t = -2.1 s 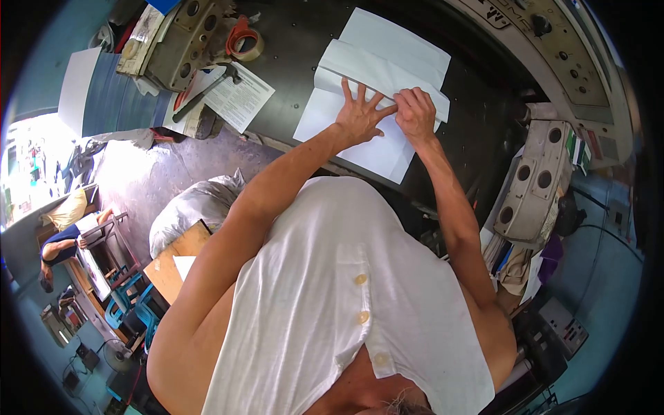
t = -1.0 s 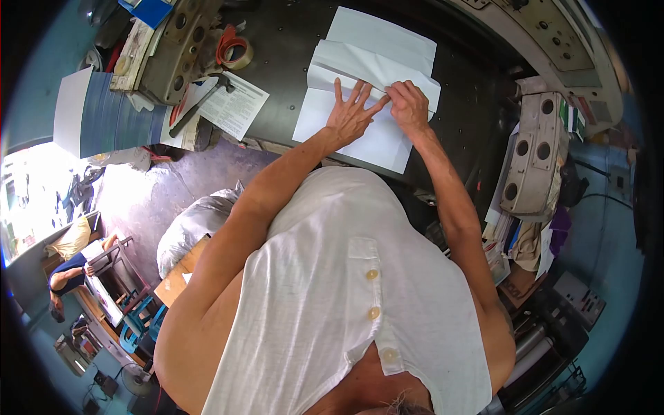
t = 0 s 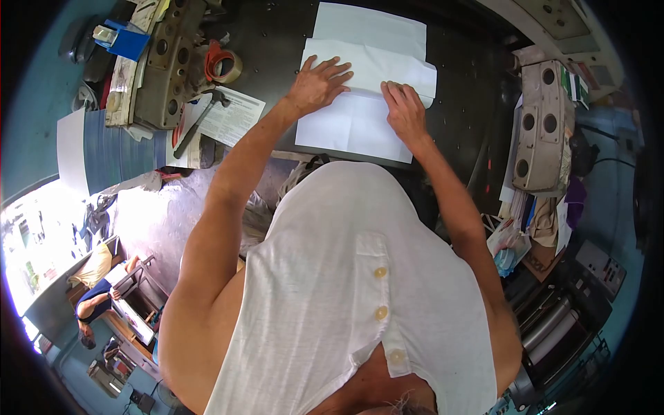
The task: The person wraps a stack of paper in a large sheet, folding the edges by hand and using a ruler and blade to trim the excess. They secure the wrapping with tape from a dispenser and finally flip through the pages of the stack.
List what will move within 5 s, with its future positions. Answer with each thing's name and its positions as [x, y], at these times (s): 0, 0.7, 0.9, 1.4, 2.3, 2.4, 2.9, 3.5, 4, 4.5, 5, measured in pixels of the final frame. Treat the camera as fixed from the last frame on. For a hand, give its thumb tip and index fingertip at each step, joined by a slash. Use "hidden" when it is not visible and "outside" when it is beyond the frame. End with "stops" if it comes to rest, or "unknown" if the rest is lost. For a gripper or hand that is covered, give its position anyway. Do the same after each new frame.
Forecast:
paper stack wrapped in white sheet: [370, 71] [362, 69] [355, 68] [353, 69] [345, 71] [360, 69] [365, 68] [368, 69] [368, 68] [346, 62] [347, 63]
left hand: [343, 90]/[351, 75] [349, 97]/[353, 78] [345, 91]/[351, 76] [345, 90]/[349, 77] [342, 84]/[352, 68] [340, 91]/[349, 75] [342, 93]/[350, 75] [340, 92]/[351, 74] [326, 91]/[337, 72] [324, 97]/[334, 78] [324, 93]/[334, 78]
right hand: [392, 102]/[385, 85] [280, 51]/[270, 35] [148, 47]/[151, 38] [110, 34]/[118, 24] [147, 45]/[153, 47] [215, 30]/[218, 27] [373, 77]/[388, 63] [375, 80]/[405, 71] [385, 93]/[407, 82] [142, 24]/[152, 18] [115, 32]/[121, 31]

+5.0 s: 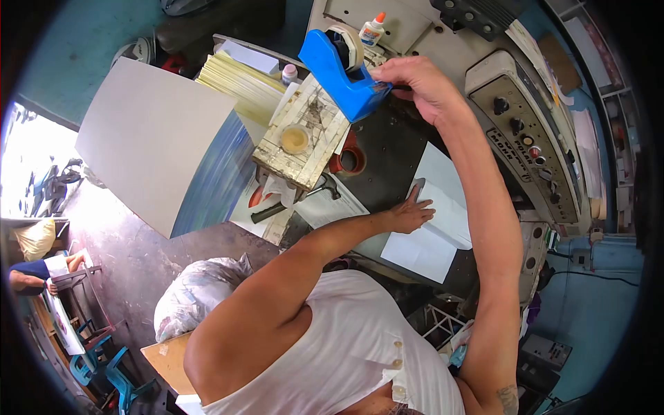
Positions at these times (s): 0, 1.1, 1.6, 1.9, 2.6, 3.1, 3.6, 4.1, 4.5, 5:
left hand: [418, 225]/[428, 217] [413, 224]/[429, 217] [413, 218]/[433, 208] [412, 217]/[433, 207] [413, 221]/[436, 209] [412, 221]/[432, 214] [412, 223]/[426, 199] [409, 219]/[428, 198] [414, 143]/[410, 99] [402, 144]/[411, 128]
right hand: [374, 72]/[377, 77] [447, 177]/[445, 175] [431, 218]/[441, 206] [431, 217]/[442, 207] [425, 215]/[444, 209] [426, 218]/[449, 225] [443, 212]/[453, 210] [381, 73]/[374, 76] [387, 76]/[388, 81] [385, 121]/[386, 117]

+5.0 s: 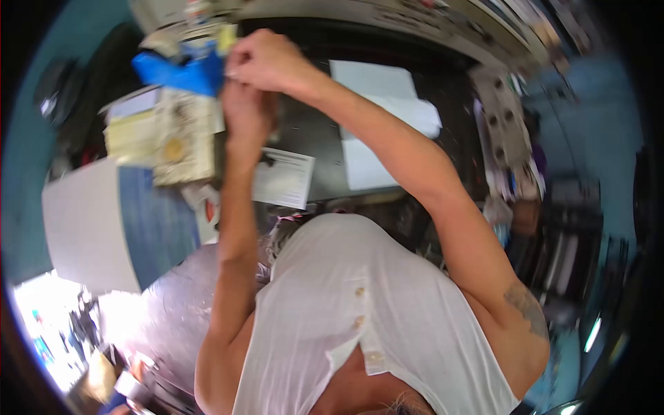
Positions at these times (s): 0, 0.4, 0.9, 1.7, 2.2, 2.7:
left hand: [274, 80]/[268, 60] [361, 122]/[364, 97] [420, 154]/[426, 126] [420, 152]/[423, 122] [418, 153]/[421, 123] [414, 145]/[393, 131]
right hand: [237, 74]/[241, 69] [443, 96]/[443, 79] [432, 120]/[430, 109] [418, 124]/[422, 113] [420, 125]/[426, 108] [435, 109]/[436, 91]

